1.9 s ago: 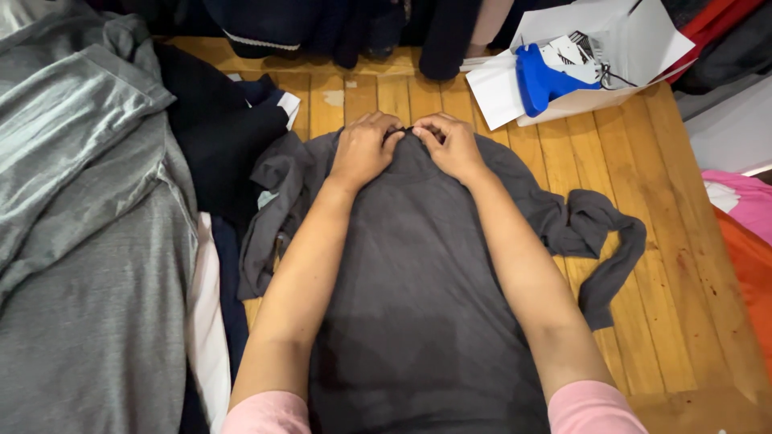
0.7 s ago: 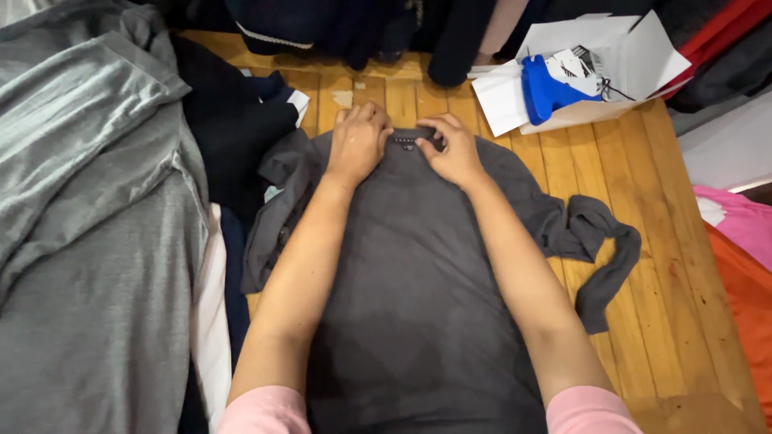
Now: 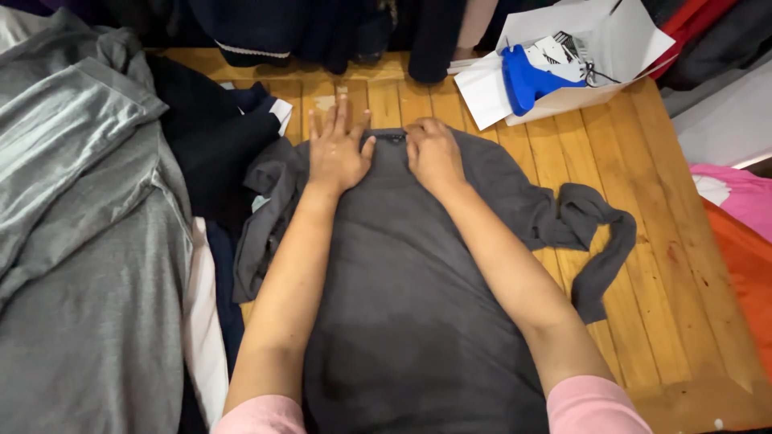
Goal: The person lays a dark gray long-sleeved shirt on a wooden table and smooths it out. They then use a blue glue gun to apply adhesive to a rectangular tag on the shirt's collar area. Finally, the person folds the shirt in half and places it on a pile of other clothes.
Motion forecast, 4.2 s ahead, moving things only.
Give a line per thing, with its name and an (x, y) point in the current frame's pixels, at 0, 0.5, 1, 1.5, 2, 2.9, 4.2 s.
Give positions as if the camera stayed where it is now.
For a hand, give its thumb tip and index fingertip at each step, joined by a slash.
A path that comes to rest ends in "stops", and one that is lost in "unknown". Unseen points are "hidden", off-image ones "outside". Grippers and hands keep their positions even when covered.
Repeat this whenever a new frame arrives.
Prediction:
dark gray long-sleeved shirt: (408, 287) (399, 297) (404, 308) (416, 301) stops
blue tagging gun: (528, 81) (528, 81) (528, 81) (528, 81) (523, 81) (609, 173) (540, 217)
left hand: (375, 137)/(368, 115) (349, 154)/(341, 122) (376, 187)/(362, 156) (415, 161)/(410, 155) (412, 164)/(410, 144) (419, 132)/(414, 123) (522, 37)/(521, 39)
right hand: (407, 138)/(405, 131) (388, 175)/(406, 139) (404, 197)/(417, 159) (546, 64)/(538, 53) (538, 100)/(524, 67) (611, 202)/(612, 156) (558, 229)/(544, 210)

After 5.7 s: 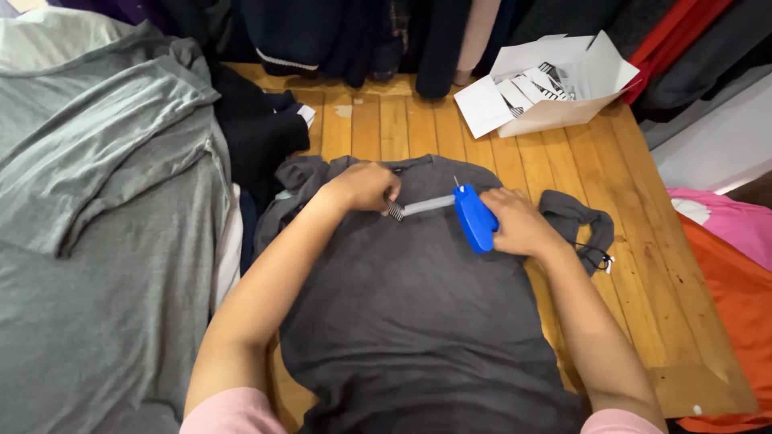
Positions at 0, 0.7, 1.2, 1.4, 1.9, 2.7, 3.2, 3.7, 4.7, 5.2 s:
blue tagging gun: (475, 218) (427, 219) (431, 213) (433, 216) (435, 226) (434, 227) (433, 226) (433, 223) stops
black-and-white striped tag: hidden (382, 166) (390, 179) (395, 183) (408, 194) (395, 200) (394, 200) stops
left hand: (387, 213)/(393, 200) (376, 172)/(379, 158) (389, 179)/(398, 164) (393, 188)/(408, 182) (404, 200)/(415, 189) (391, 170)/(392, 159) (394, 169)/(398, 159) (393, 178)/(396, 167) (406, 176)/(410, 169) (410, 179)/(413, 171)
right hand: (487, 236)/(482, 212) (428, 214)/(426, 195) (429, 210)/(432, 183) (433, 216)/(434, 170) (434, 225)/(423, 186) (432, 226)/(421, 189) (432, 223)/(420, 187) (436, 216)/(421, 185) (426, 240)/(423, 187) (432, 234)/(424, 184)

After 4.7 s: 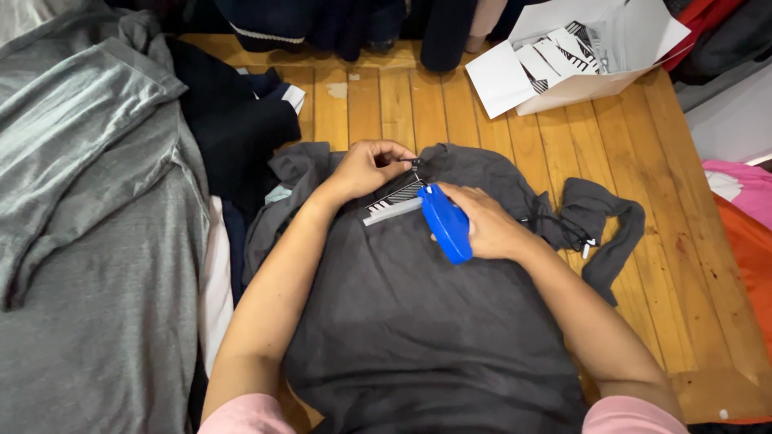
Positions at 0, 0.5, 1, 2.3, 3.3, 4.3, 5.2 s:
blue tagging gun: (446, 223) (442, 219) (441, 220) (439, 205) (444, 204) (453, 199) (459, 201)
black-and-white striped tag: (394, 198) (393, 194) (392, 194) (391, 192) (400, 198) (409, 185) (415, 186)
left hand: (410, 170)/(414, 161) (414, 174)/(418, 164) (414, 174)/(415, 164) (417, 168)/(418, 158) (419, 172)/(422, 165) (428, 168)/(427, 160) (429, 169)/(429, 163)
right hand: (434, 245)/(429, 185) (440, 236)/(430, 180) (441, 236)/(430, 179) (462, 217)/(438, 168) (447, 204)/(448, 172) (455, 197)/(455, 181) (449, 203)/(468, 196)

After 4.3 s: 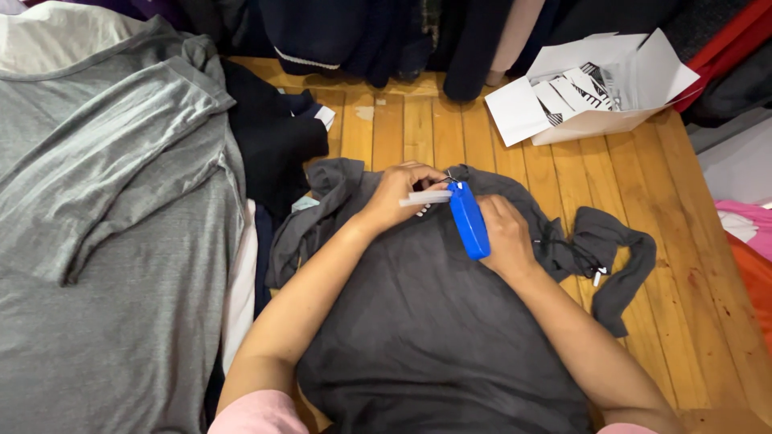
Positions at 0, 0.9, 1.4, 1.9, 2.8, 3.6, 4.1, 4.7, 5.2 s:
dark gray long-sleeved shirt: (434, 323) (434, 324) (438, 322) (430, 323) (432, 324) (432, 328) (434, 306) stops
blue tagging gun: (469, 219) (475, 222) (477, 220) (473, 223) (465, 234) (458, 235) (493, 204) (498, 209) (502, 194)
black-and-white striped tag: (429, 203) (436, 204) (434, 203) (439, 202) (407, 170) (420, 186) (418, 178) stops
left hand: (448, 189)/(447, 181) (449, 190)/(449, 184) (449, 185)/(448, 177) (451, 185)/(452, 175) (409, 150)/(405, 143) (420, 178)/(423, 171) (377, 177)/(368, 159) (390, 166)/(391, 157) (416, 175)/(406, 177)
right hand: (471, 218)/(472, 203) (465, 224)/(484, 218) (472, 216)/(484, 218) (481, 211)/(486, 219) (473, 220)/(479, 227) (468, 226)/(467, 214) (502, 213)/(503, 182) (504, 215)/(506, 193) (507, 202)/(518, 183)

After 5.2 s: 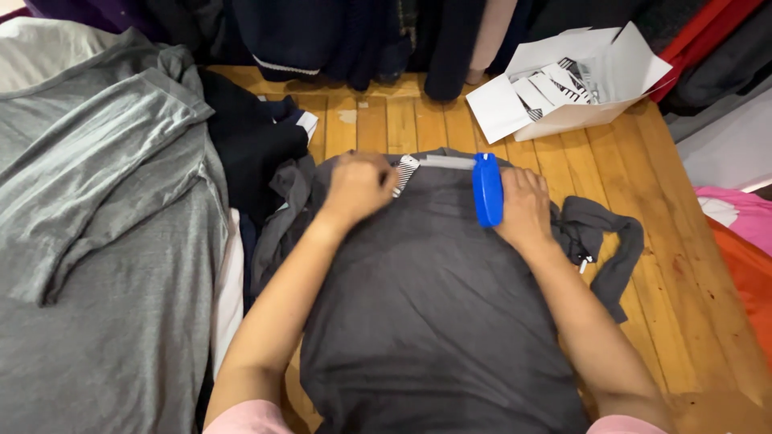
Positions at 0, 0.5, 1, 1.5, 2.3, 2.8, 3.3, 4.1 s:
blue tagging gun: (487, 189) (447, 194) (365, 147) (357, 136) (517, 90) (530, 99) stops
left hand: (400, 174)/(390, 176) (445, 184)/(441, 183) (347, 144)/(351, 150) (341, 132)/(345, 143) (513, 83)/(497, 87) (435, 119)/(446, 110) (390, 185)/(394, 158) (388, 179)/(392, 160)
right hand: (492, 196)/(501, 178) (467, 212)/(485, 150) (502, 181)/(496, 177) (503, 139)/(500, 135) (626, 79)/(619, 73) (583, 89)/(581, 81) (414, 188)/(398, 167) (422, 189)/(404, 184)

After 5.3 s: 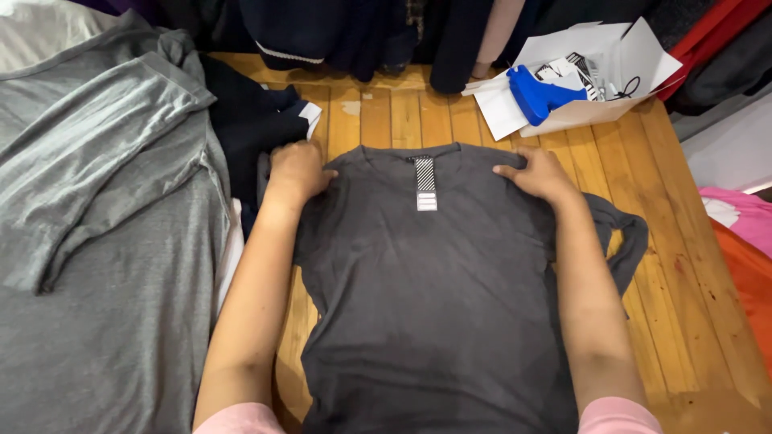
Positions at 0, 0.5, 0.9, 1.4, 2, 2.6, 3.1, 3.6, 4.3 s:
dark gray long-sleeved shirt: (434, 301) (433, 292) (436, 306) (432, 283) (327, 280) (202, 278) (186, 247) (221, 233) (214, 256)
left hand: (335, 174)/(313, 158) (337, 134)/(334, 129) (341, 185)/(335, 172) (318, 123)/(327, 125) (9, 33)/(5, 94) outside outside outside outside
right hand: (496, 170)/(506, 163) (516, 154)/(518, 149) (511, 172)/(519, 167) (535, 128)/(530, 122) (430, 8)/(430, 20) outside outside (211, 36)/(216, 37) (267, 123)/(273, 104)

